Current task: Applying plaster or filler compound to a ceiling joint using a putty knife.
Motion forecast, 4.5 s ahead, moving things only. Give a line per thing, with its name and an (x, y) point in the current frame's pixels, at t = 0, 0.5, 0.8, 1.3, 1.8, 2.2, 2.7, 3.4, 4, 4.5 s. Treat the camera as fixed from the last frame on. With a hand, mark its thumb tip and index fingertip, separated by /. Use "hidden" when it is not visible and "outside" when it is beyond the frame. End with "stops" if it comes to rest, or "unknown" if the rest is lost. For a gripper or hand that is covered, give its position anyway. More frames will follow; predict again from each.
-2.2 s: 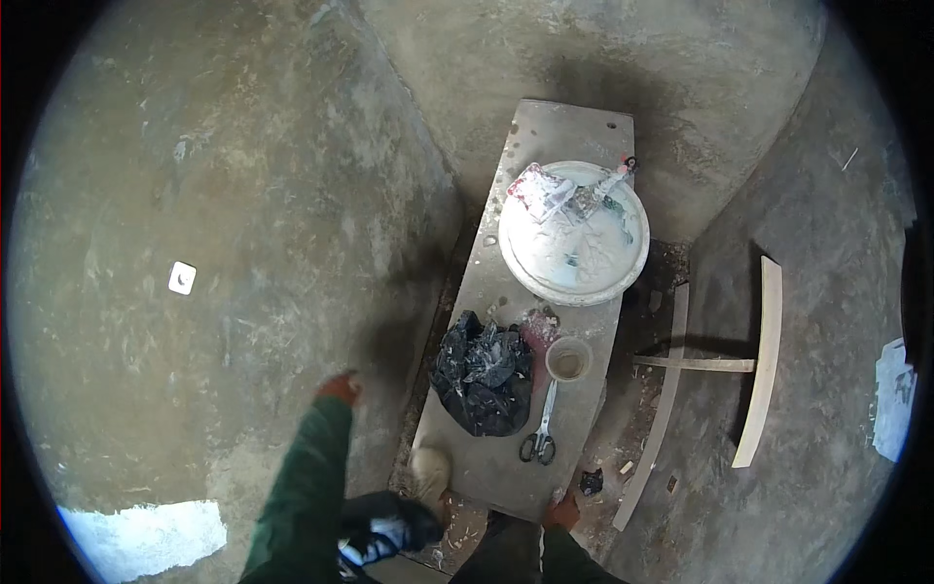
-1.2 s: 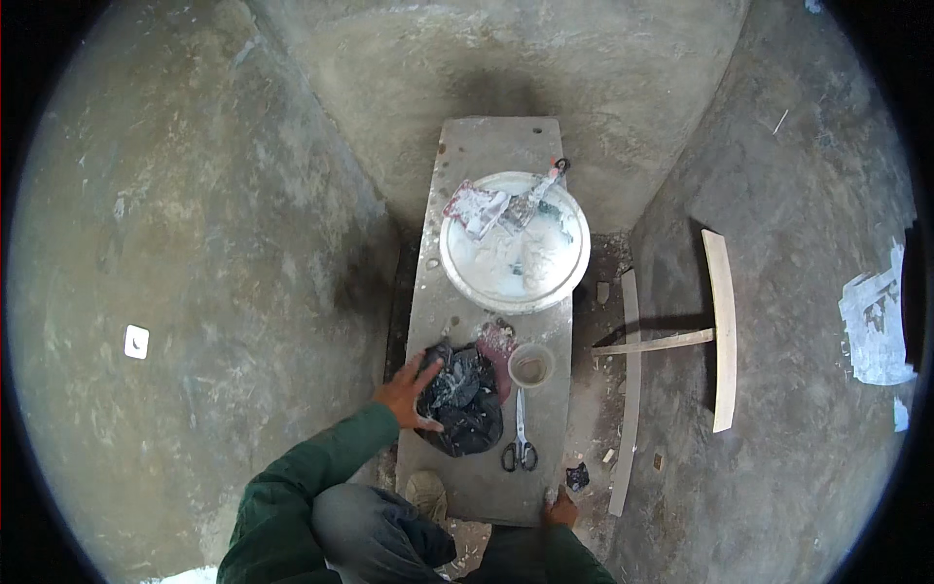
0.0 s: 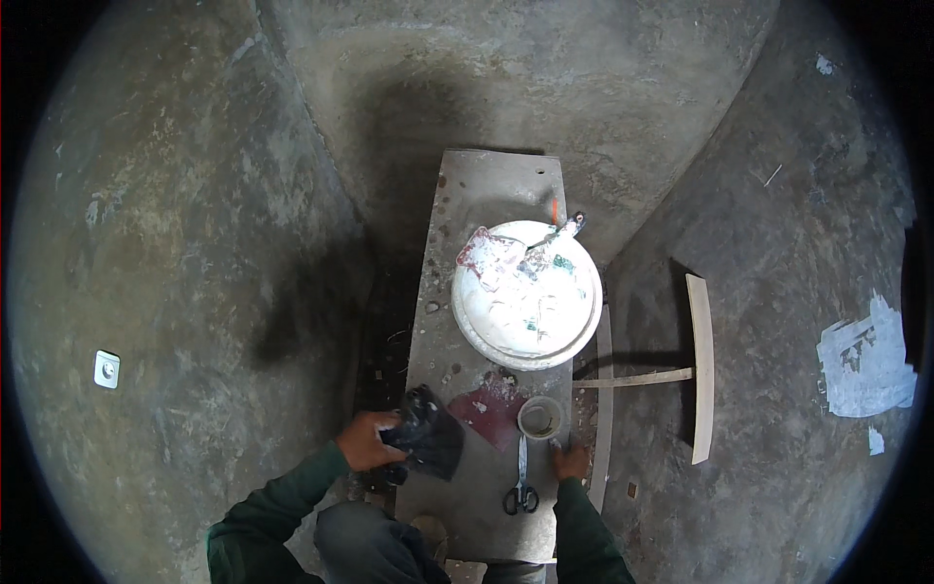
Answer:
black plastic bag: (420, 437) (376, 276) (439, 196) (473, 195) stops
white bucket lid with plaster: (525, 293) (525, 293) (525, 293) (525, 293) (525, 293) (532, 291) (529, 284) (513, 240) (509, 240) (512, 261)
clear plastic cup: (540, 419) (540, 419) (540, 419) (540, 419) (540, 419) (541, 414) (543, 418) (565, 410) hidden hidden
plaster-covered red flat scraper: (490, 255) (490, 255) (490, 255) (490, 255) (490, 255) (490, 255) (493, 245) (464, 201) (461, 199) (477, 225)
left hand: (400, 455)/(403, 430) (376, 244)/(374, 235) (426, 182)/(415, 179) (425, 263)/(427, 265) (468, 325)/(467, 329) (477, 325)/(470, 323) (471, 309)/(468, 305) (442, 274)/(442, 268) (445, 276)/(444, 270) (460, 293)/(454, 285)
right hand: (550, 446)/(572, 435) (552, 448)/(570, 435) (548, 450)/(569, 438) (553, 454)/(574, 445) (573, 444)/(584, 437) (558, 427)/(563, 415) (557, 428)/(565, 421) (575, 420)/(581, 416) (557, 317)/(563, 309) (535, 450)/(554, 437)

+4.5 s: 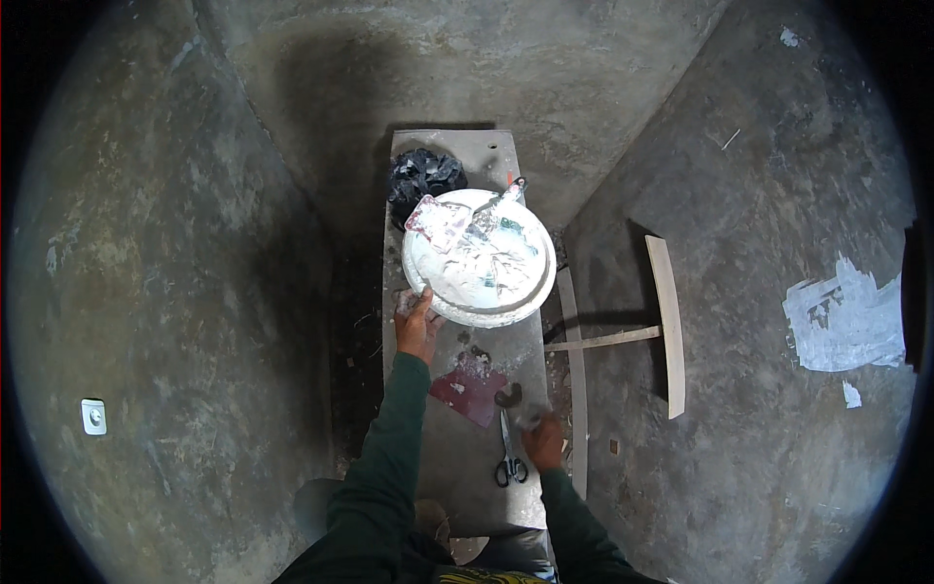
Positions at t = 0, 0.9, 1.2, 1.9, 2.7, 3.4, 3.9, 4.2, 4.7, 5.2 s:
black-handled scissors: (508, 457) (508, 457) (508, 457) (508, 457) (508, 457) (515, 445) (549, 395) (541, 368) (524, 364) (524, 364)
left hand: (429, 292)/(420, 282) (438, 297)/(427, 298) (431, 291)/(416, 290) (405, 376)/(387, 372) (398, 378)/(387, 374) (420, 386)/(396, 378) (415, 381)/(390, 376) (420, 379)/(396, 374) (409, 386)/(384, 384) (416, 380)/(392, 377)
right hand: (519, 430)/(535, 415) (505, 458)/(521, 447) (518, 448)/(534, 438) (541, 413)/(556, 416) (554, 393)/(566, 376) (512, 454)/(527, 441) (550, 390)/(563, 373) (552, 358)/(557, 350) (548, 363)/(551, 352) (547, 368)/(554, 357)

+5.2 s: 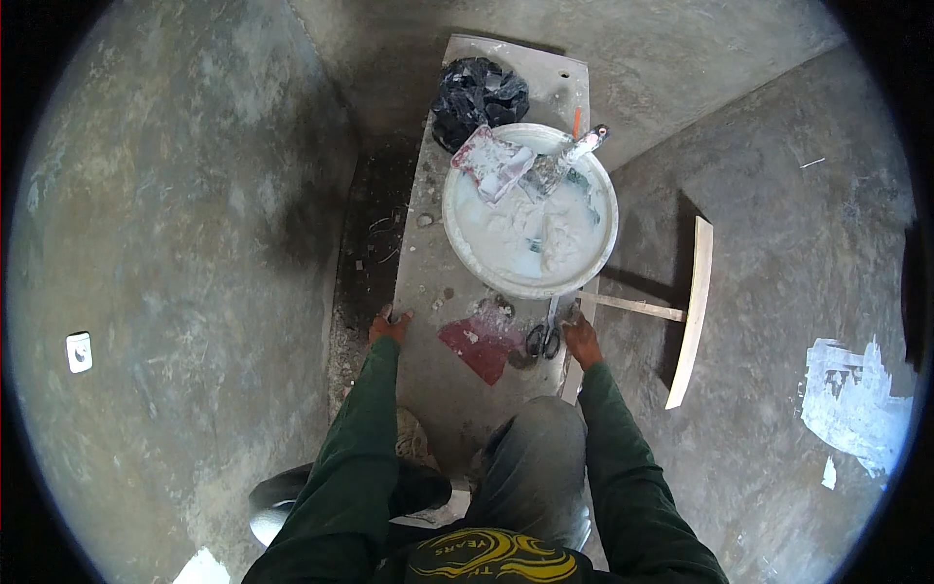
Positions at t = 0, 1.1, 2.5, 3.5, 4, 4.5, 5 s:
plaster-covered red flat scraper: (492, 162) (492, 162) (496, 151) (582, 189) (601, 164) (592, 165) (639, 206)
left hand: (412, 313)/(385, 304) (389, 326)/(366, 310) (402, 230)/(391, 220) (536, 218)/(529, 228) (544, 199)/(547, 197) (550, 207)/(549, 209) (434, 188)/(405, 180)
right hand: (556, 331)/(565, 319) (533, 326)/(540, 313) (473, 148)/(467, 143) (556, 254)/(564, 231) (615, 203)/(569, 184) (603, 186)/(556, 172) (646, 230)/(611, 203)

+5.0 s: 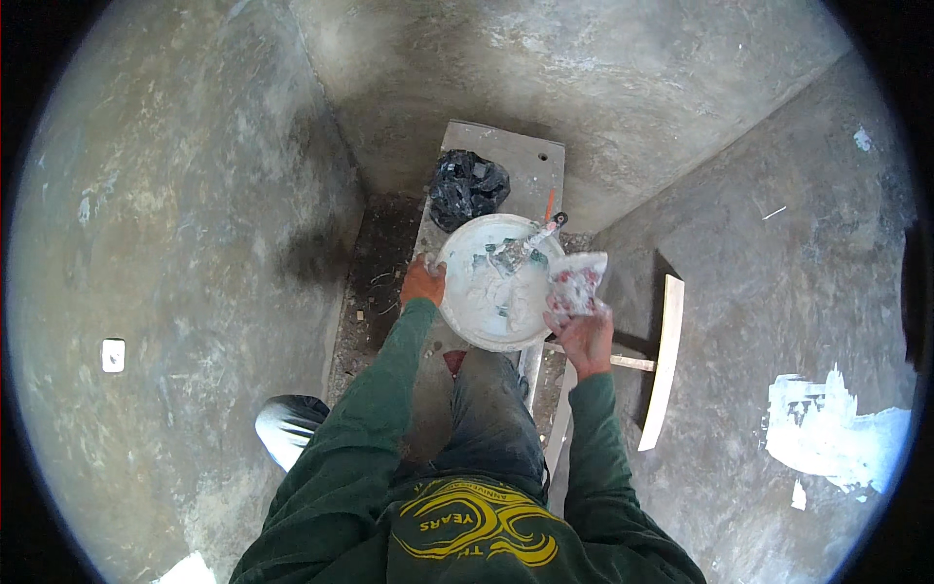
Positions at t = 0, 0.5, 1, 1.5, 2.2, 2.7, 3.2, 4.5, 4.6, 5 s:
white bucket lid with plaster: (504, 282) (500, 280) (494, 283) (488, 285) (497, 316) stops
plaster-covered red flat scraper: (575, 285) (573, 298) (559, 315) (514, 311) (511, 295) (528, 281) outside hidden hidden hidden
left hand: (442, 263)/(421, 254) (446, 288)/(424, 281) (455, 304)/(441, 304) (455, 308)/(453, 306) (444, 310)/(437, 305) (404, 294)/(398, 292) (163, 216)/(160, 194) unknown
right hand: (596, 299)/(572, 278) (596, 308)/(569, 298) (546, 320)/(552, 312) (491, 330)/(516, 308) (506, 304)/(519, 297) (569, 291)/(534, 273) unknown

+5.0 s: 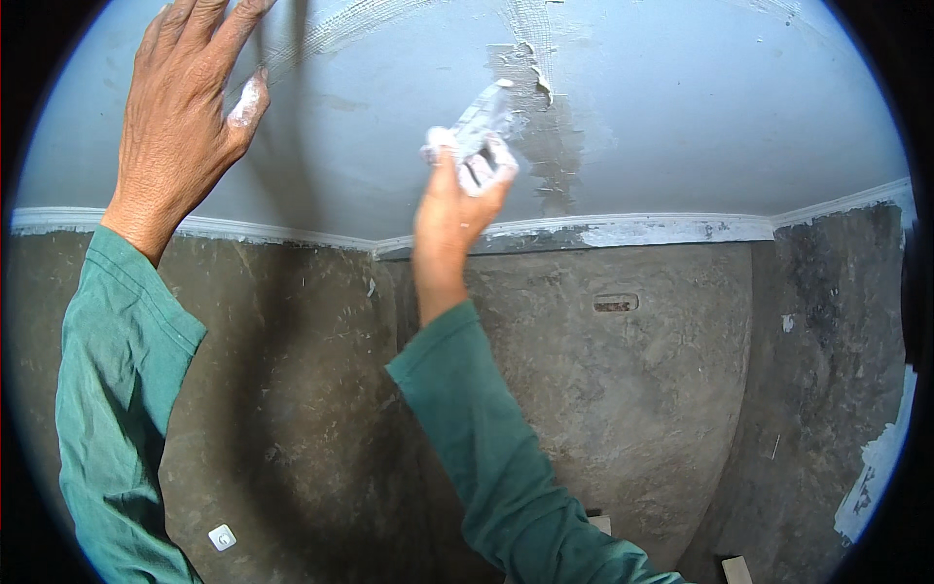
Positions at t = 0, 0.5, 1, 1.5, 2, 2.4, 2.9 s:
plaster-covered red flat scraper: (479, 124) (585, 122) (575, 93) (593, 69) (574, 88) (614, 88) (568, 85)
left hand: (225, 81)/outside (275, 71)/outside (304, 62)/outside (296, 71)/outside (286, 67)/outside (279, 69)/outside (274, 75)/outside
right hand: (447, 139)/(487, 135) (624, 166)/(607, 126) (622, 118)/(586, 98) (645, 93)/(607, 69) (628, 118)/(591, 94) (653, 117)/(623, 91) (615, 110)/(575, 88)

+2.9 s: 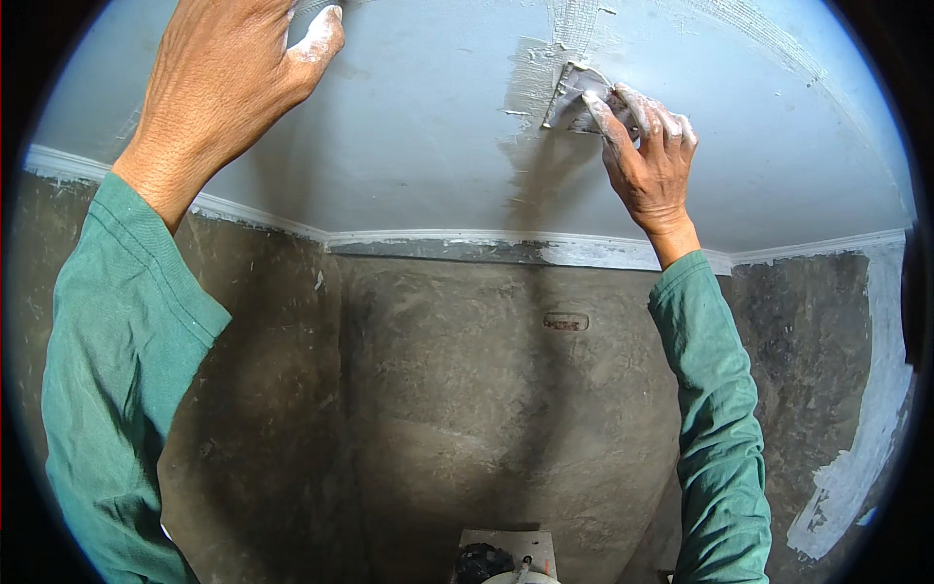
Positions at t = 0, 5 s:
plaster-covered red flat scraper: (581, 99) (524, 130)
right hand: (620, 133)/(589, 103) (490, 128)/(531, 143)

